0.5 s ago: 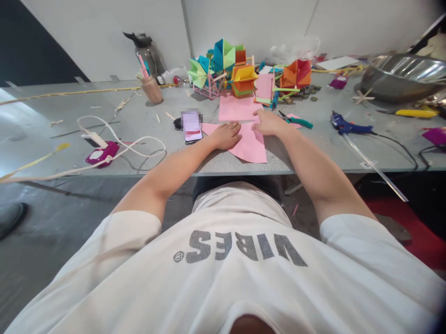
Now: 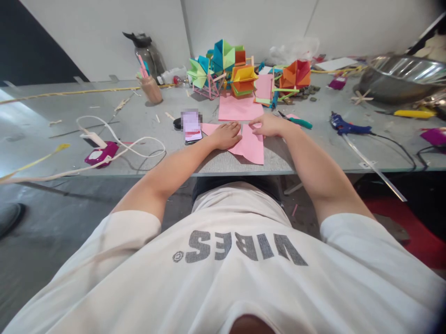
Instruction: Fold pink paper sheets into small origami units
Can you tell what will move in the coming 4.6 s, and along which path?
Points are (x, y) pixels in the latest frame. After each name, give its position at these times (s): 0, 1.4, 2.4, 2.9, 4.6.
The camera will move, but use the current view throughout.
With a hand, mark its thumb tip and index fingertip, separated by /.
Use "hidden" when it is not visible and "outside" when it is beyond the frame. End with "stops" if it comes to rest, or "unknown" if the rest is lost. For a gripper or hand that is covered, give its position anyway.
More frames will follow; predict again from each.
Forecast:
pink paper sheet with diagonal folds: (234, 140) (228, 135) stops
pink paper offcut strip: hidden (258, 139) (258, 140) (260, 142) (260, 84)
left hand: (239, 136)/(240, 125) (244, 144)/(243, 128) (249, 157)/(243, 127) (253, 159)/(250, 131) (259, 159)/(256, 134)
right hand: (252, 135)/(248, 125) (250, 145)/(247, 130) (251, 150)/(245, 131) (253, 153)/(243, 133) (262, 90)/(266, 65)

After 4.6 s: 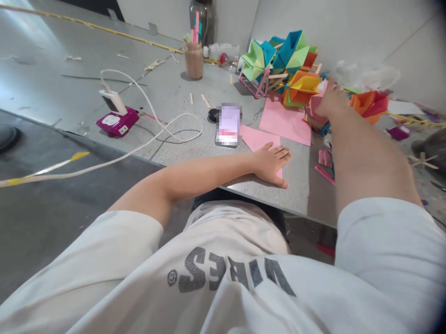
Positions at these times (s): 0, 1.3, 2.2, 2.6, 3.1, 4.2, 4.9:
pink paper sheet with diagonal folds: (263, 146) (263, 143) (267, 146) (271, 150) (277, 149) (284, 125) (282, 123)
pink paper offcut strip: (318, 101) (319, 105) (330, 105) stops
left hand: (286, 187)/(291, 156) (286, 186)/(288, 154) (275, 154)/(266, 131) (271, 147)/(266, 131) (269, 129)/(271, 132) unknown
right hand: (314, 108)/(333, 80) (315, 114)/(330, 106) unknown

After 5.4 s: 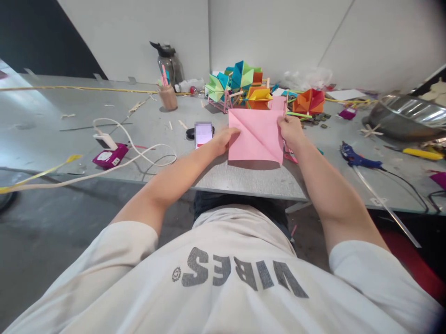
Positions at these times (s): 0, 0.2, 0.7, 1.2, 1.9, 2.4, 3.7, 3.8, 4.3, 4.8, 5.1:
pink paper sheet with diagonal folds: (256, 136) (256, 137) (261, 128) (258, 121) (260, 117) (256, 122) (257, 143) (256, 145) (254, 143) (251, 151) (261, 151)
left hand: (243, 131)/(241, 131) (238, 139)/(231, 121) (237, 134)/(238, 130) (232, 131)/(235, 117) (241, 126)/(235, 130) (242, 124)/(239, 125) (247, 148)/(245, 144) (248, 150)/(246, 146) unknown
right hand: (269, 115)/(277, 124) (266, 118)/(274, 123) (269, 119)/(284, 117) (276, 124)/(277, 118) (269, 123)/(276, 124) (260, 127)/(269, 123) (270, 134)/(274, 123) (268, 135)/(272, 124) (262, 126)/(272, 125) (250, 138)/(255, 133) (253, 144)/(255, 138)

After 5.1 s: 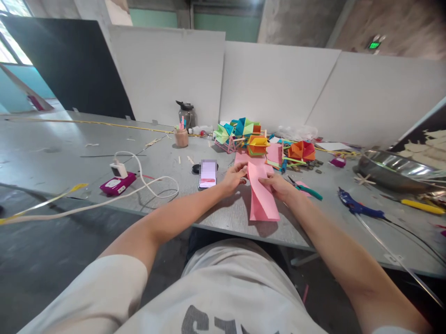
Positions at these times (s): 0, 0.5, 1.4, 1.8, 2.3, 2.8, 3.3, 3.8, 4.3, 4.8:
pink paper sheet with diagonal folds: (261, 190) (264, 194) (265, 197) (265, 198) (265, 198) (266, 200) stops
left hand: (252, 165)/(250, 165) (257, 167)/(250, 167) (255, 167)/(254, 168) (256, 169)/(255, 170) (254, 166)/(251, 169) (255, 167)/(251, 170) (252, 170)/(252, 175) (251, 171)/(253, 173) (250, 176)/(252, 174) (255, 173)/(253, 174)

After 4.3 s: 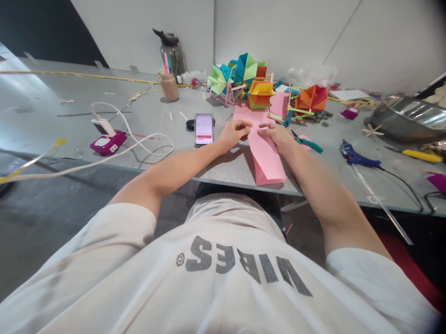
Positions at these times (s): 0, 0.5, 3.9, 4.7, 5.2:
pink paper sheet with diagonal folds: (266, 155) (267, 155) (247, 135) (245, 128) (245, 124)
left hand: (250, 131)/(251, 128) (255, 127)/(253, 127) (241, 126)/(241, 119) (244, 126)/(241, 117) (244, 125)/(239, 113)
right hand: (255, 135)/(259, 127) (254, 134)/(257, 124) (252, 122)/(260, 133) (250, 119)/(259, 132) unknown

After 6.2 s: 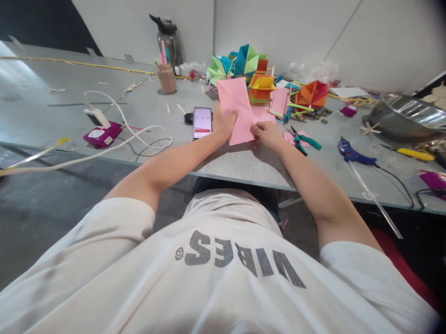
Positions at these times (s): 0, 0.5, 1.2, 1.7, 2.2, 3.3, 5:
pink paper sheet with diagonal folds: (237, 110) (232, 106) (260, 121) (262, 122) (258, 128) (261, 136) (259, 142)
left hand: (235, 109)/(233, 103) (230, 105)/(223, 100) (252, 111)/(248, 118) (257, 117)/(248, 122) (255, 104)/(246, 115) (248, 98)/(244, 104) (246, 132)/(248, 120)
right hand: (245, 125)/(254, 135) (243, 121)/(255, 134) (255, 116)/(262, 119) (255, 115)/(260, 119) (249, 122)/(255, 121) (251, 126)/(254, 126) (253, 115)/(263, 130)

